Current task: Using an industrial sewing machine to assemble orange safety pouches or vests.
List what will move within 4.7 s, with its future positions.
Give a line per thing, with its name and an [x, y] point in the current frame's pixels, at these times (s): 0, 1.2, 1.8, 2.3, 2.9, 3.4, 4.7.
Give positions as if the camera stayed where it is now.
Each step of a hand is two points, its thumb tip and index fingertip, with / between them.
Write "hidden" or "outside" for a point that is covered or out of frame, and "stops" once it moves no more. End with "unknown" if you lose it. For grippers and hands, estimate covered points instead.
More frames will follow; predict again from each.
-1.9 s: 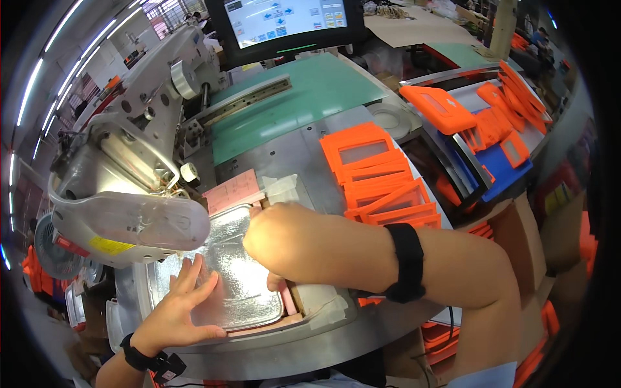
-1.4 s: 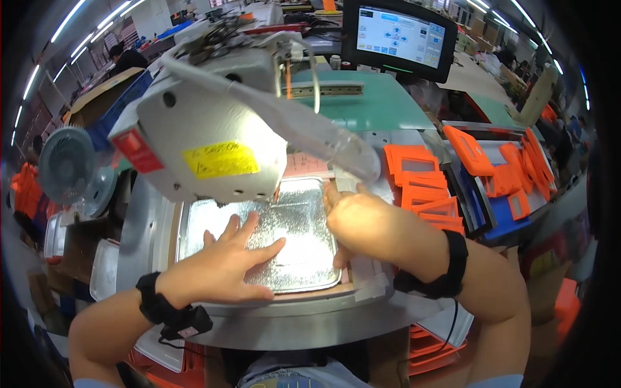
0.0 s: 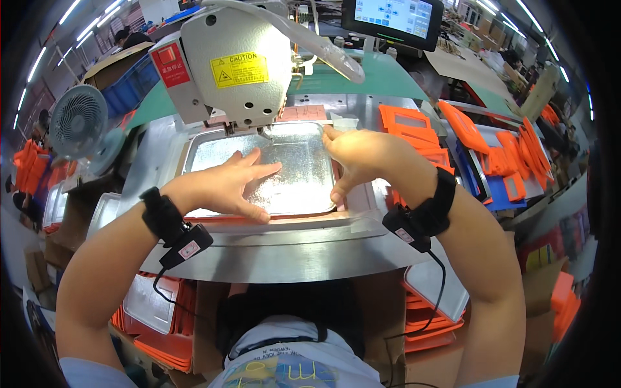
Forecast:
orange first-aid pouch shell with silver lining: [260, 171] [270, 170] [273, 169] [267, 170] [258, 182] [253, 184] [226, 182]
left hand: [263, 226]/[274, 165] [257, 229]/[270, 170] [249, 223]/[263, 162] [254, 227]/[267, 169] [274, 230]/[283, 177] [270, 232]/[279, 178] [241, 232]/[258, 186]
right hand: [338, 200]/[337, 152] [332, 203]/[331, 160] [316, 201]/[330, 173] [331, 200]/[335, 164] [343, 211]/[331, 141] [343, 215]/[330, 144] [309, 214]/[310, 157]

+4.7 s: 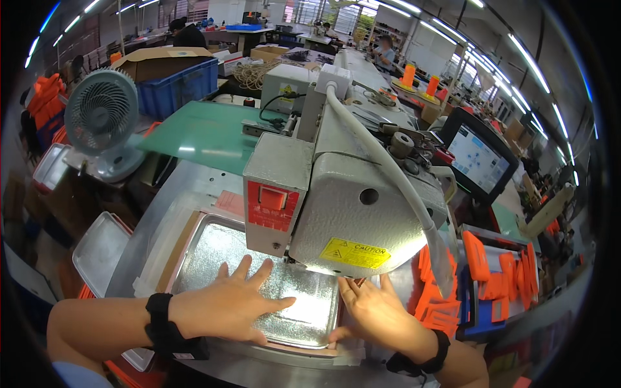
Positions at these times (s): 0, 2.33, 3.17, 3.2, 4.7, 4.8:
orange first-aid pouch shell with silver lining: [257, 283] [297, 258] [272, 286] [272, 286] [193, 203] [210, 195]
left hand: [264, 341]/[291, 300] [303, 291]/[303, 255] [195, 281]/[197, 252] [192, 283]/[192, 251] [165, 274]/[169, 243] [177, 262]/[182, 234]
right hand: [330, 337]/[347, 283] [362, 294]/[359, 229] [341, 319]/[351, 289] [337, 317]/[346, 289] [363, 275]/[363, 282] [365, 268]/[365, 274]

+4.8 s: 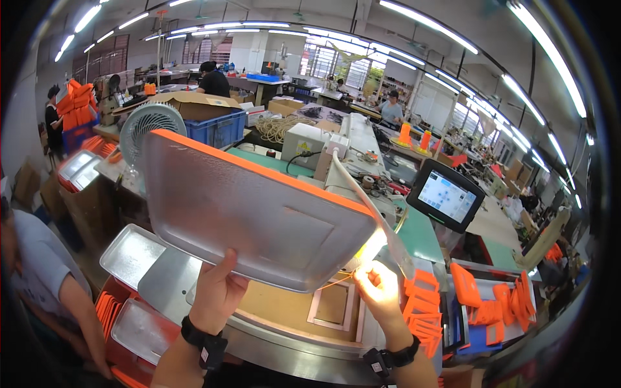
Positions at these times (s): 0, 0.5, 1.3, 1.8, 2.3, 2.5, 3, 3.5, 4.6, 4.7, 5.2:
orange first-aid pouch shell with silver lining: [257, 211] [226, 219] [209, 225] [188, 240] [202, 248] [202, 250] [202, 250] [197, 252] [119, 323] [133, 334] [145, 343]
left hand: [228, 252]/[232, 236] [217, 251]/[217, 238] [189, 271]/[192, 255] [163, 292]/[171, 259] [175, 297]/[182, 264] [177, 297]/[184, 264] [175, 296]/[182, 263] [167, 299]/[177, 266] [108, 343]/[104, 332] [118, 349]/[114, 341] [124, 345]/[104, 335]
right hand: [357, 274]/[357, 278] [344, 285]/[344, 287] [252, 282]/[245, 270] [242, 307]/[236, 280] [253, 323]/[251, 278] [255, 322]/[252, 278] [254, 321]/[251, 278] [247, 320]/[249, 275] [187, 387]/[167, 365] outside/[194, 377] [359, 384]/[347, 369]

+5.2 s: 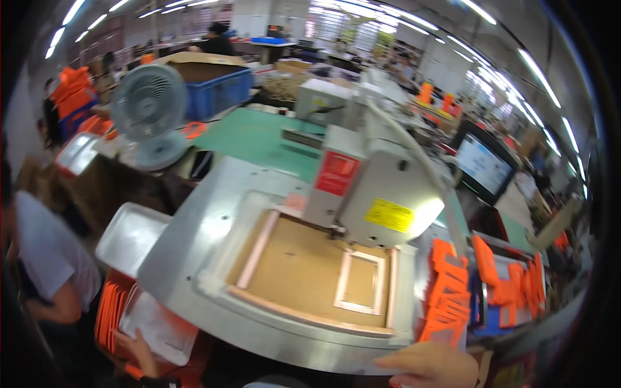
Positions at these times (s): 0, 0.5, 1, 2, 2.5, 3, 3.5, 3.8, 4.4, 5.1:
orange-edged clear window frame: [441, 333] [445, 338] [442, 340] [381, 290] [379, 285] [366, 282] [363, 286] [363, 286] [363, 284] [370, 285]
left hand: [136, 332]/[115, 324] [332, 340]/[352, 312] [280, 272]/[295, 239] [354, 292]/[356, 296] [312, 280]/[329, 259] [309, 314]/[330, 297] [320, 298]/[337, 280] [341, 297]/[358, 271] [330, 301]/[355, 284] [337, 313]/[359, 310]
right hand: [394, 381]/[383, 365] [462, 334]/[466, 324] [448, 346]/[456, 326] [403, 300]/[398, 298] [383, 264]/[379, 253] [378, 265]/[372, 253] [370, 272]/[369, 265] [369, 276]/[367, 267] [374, 304]/[377, 267] [379, 309]/[387, 264]

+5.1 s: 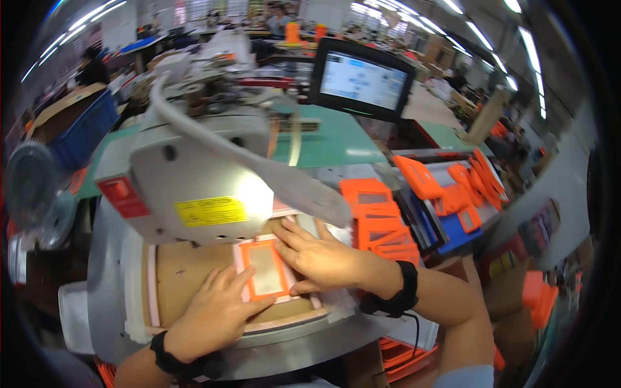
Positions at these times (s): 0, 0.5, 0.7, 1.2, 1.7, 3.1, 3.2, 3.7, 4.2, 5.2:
orange pouch shell with silver lining: [411, 331] [411, 331] [412, 317] [411, 321] [412, 328] [197, 301] [196, 292] [208, 284] [212, 284] [222, 279]
left hand: [249, 313]/[270, 299] [226, 311]/[256, 301] [219, 312]/[253, 300] [222, 311]/[255, 299] [230, 309]/[256, 300] [168, 335]/[167, 323] [167, 334]/[168, 320] [182, 334]/[188, 326] [196, 335]/[191, 328] [234, 310]/[229, 265]
right hand: [293, 286]/[277, 237] [420, 337]/[423, 331] [395, 343]/[398, 339] [392, 348]/[398, 344] [430, 327]/[440, 324] [316, 307]/[312, 297] [315, 308]/[309, 300] [314, 312]/[302, 304] [318, 314]/[301, 299] [309, 313]/[301, 302]

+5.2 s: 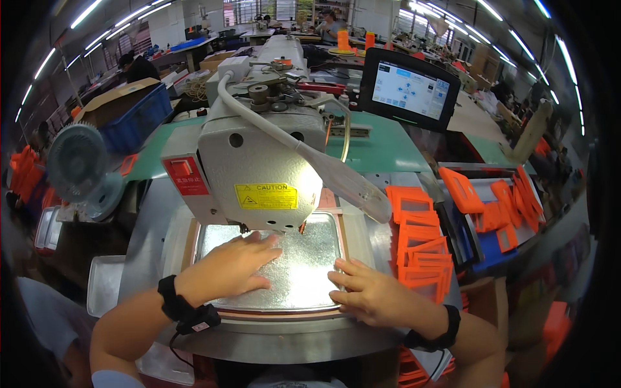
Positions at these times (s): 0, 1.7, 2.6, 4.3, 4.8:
orange pouch shell with silver lining: [269, 262] [268, 263] [277, 262] [268, 264] [245, 264]
left hand: [272, 296]/[276, 254] [287, 317]/[287, 259] [266, 307]/[276, 253] [294, 319]/[299, 269] [271, 319]/[276, 271]
right hand: [343, 310]/[339, 297] [346, 292]/[342, 242] [330, 291]/[333, 262] [355, 299]/[341, 235] [330, 305]/[325, 244]

